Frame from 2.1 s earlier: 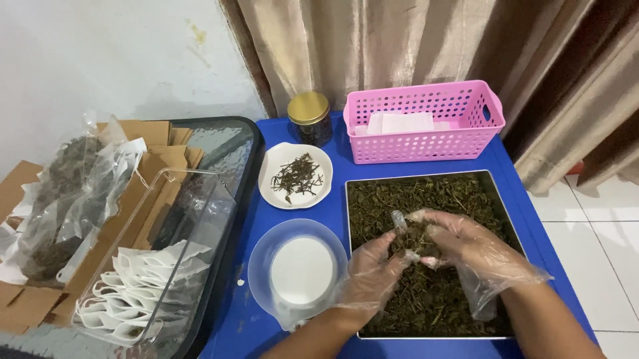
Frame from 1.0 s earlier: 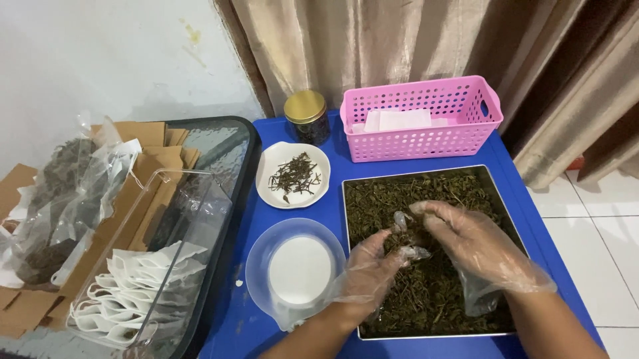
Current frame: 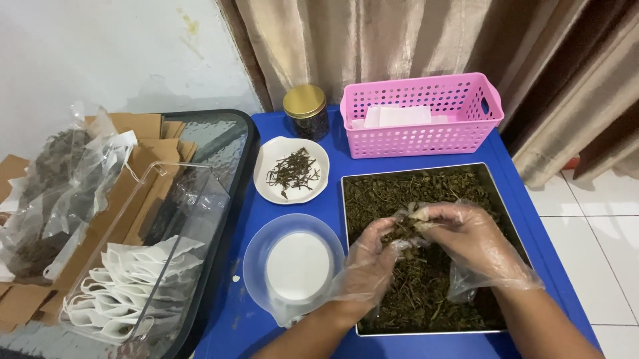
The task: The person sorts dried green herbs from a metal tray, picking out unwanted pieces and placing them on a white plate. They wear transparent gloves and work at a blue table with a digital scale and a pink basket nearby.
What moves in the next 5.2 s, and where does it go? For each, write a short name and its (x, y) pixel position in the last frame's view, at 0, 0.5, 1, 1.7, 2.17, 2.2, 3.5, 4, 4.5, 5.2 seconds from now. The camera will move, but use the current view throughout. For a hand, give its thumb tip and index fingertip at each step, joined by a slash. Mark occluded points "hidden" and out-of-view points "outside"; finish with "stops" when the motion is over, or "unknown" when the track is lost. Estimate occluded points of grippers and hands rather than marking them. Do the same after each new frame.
handful of dried green herbs: (404, 229) (406, 231) (412, 231) (409, 230) (416, 224) (416, 224) hidden hidden (424, 248) (440, 221)
left hand: (396, 245)/(402, 221) (397, 241)/(395, 228) (406, 242)/(404, 241) (401, 241)/(398, 234) (395, 242)/(394, 220) (399, 244)/(395, 218) (434, 308)/(453, 304) (423, 344)/(444, 326) (415, 261)/(408, 226) (402, 257)/(410, 240)
right hand: (421, 230)/(410, 218) (423, 227)/(414, 215) (418, 228)/(414, 228) (407, 235)/(400, 237) (428, 220)/(417, 218) (427, 221)/(416, 218) (417, 245)/(417, 239) (450, 216)/(454, 230) (427, 260)/(423, 248) (445, 202)/(435, 214)

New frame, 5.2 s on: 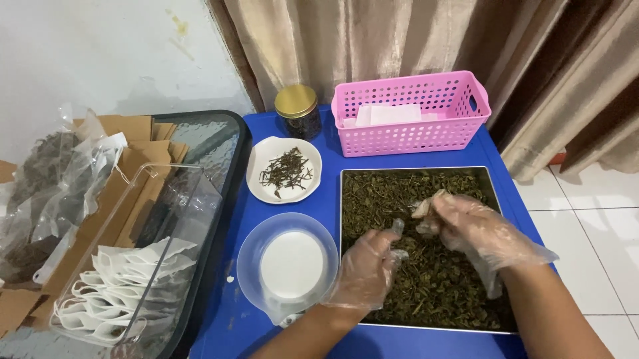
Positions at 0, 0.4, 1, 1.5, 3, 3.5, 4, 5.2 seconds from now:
handful of dried green herbs: (431, 217) (437, 215) (398, 230) (395, 242) (408, 234) (411, 222) hidden (406, 251)
left hand: (395, 254)/(403, 237) (386, 240)/(393, 228) (392, 241)/(390, 227) (400, 250)/(402, 228) (402, 252)/(401, 223) (393, 245)/(399, 227) (416, 278)/(392, 226) (407, 256)/(402, 249)
right hand: (435, 198)/(426, 211) (436, 191)/(420, 207) (422, 212)/(414, 232) (405, 243)/(387, 238) (407, 229)/(398, 235) (425, 218)/(406, 203) (418, 222)/(416, 220) (410, 257)/(403, 242)

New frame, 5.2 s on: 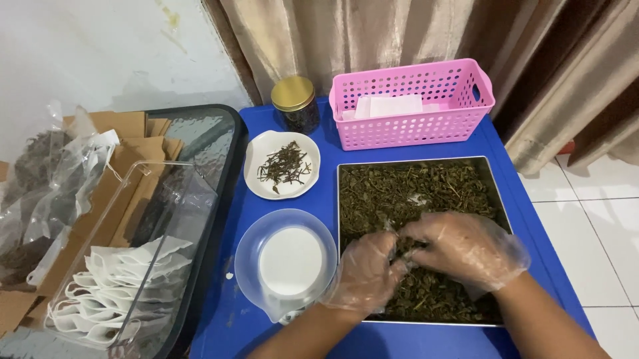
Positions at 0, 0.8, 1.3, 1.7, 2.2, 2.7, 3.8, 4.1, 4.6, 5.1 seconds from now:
handful of dried green herbs: (405, 246) (397, 230) (391, 235) (401, 241) (410, 228) (426, 218) (418, 217) (404, 233) stops
left hand: (406, 252)/(402, 245) (395, 246)/(403, 222) (393, 247)/(399, 220) (403, 252)/(407, 220) (396, 242)/(400, 226) (401, 249)/(394, 217) (397, 244)/(396, 221) (402, 252)/(402, 225) (399, 243)/(399, 240) (401, 244)/(403, 244)
right hand: (410, 253)/(403, 238) (412, 229)/(411, 241) (424, 208)/(419, 190) (390, 256)/(387, 246) (409, 236)/(398, 232) (423, 204)/(415, 221) (426, 226)/(401, 209) (410, 238)/(397, 232) (405, 244)/(394, 234) (406, 234)/(404, 240)

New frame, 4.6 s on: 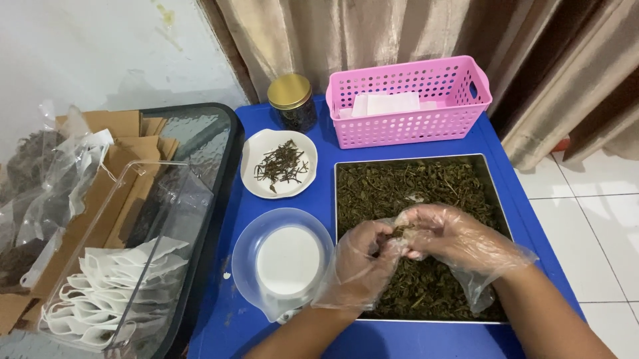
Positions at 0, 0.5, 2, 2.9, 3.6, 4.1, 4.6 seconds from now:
handful of dried green herbs: (399, 232) (400, 231) (400, 230) (403, 231) (409, 232) (414, 224) (411, 229)
left hand: (396, 241)/(397, 238) (399, 242)/(400, 242) (394, 238)/(393, 228) (400, 242)/(399, 231) (399, 244)/(393, 253) (396, 241)/(401, 234) (402, 246)/(398, 233)
right hand: (403, 242)/(392, 232) (404, 232)/(401, 238) (406, 227)/(409, 246) (406, 223)/(391, 225) (407, 251)/(391, 233) (408, 237)/(397, 228) (406, 244)/(394, 229)

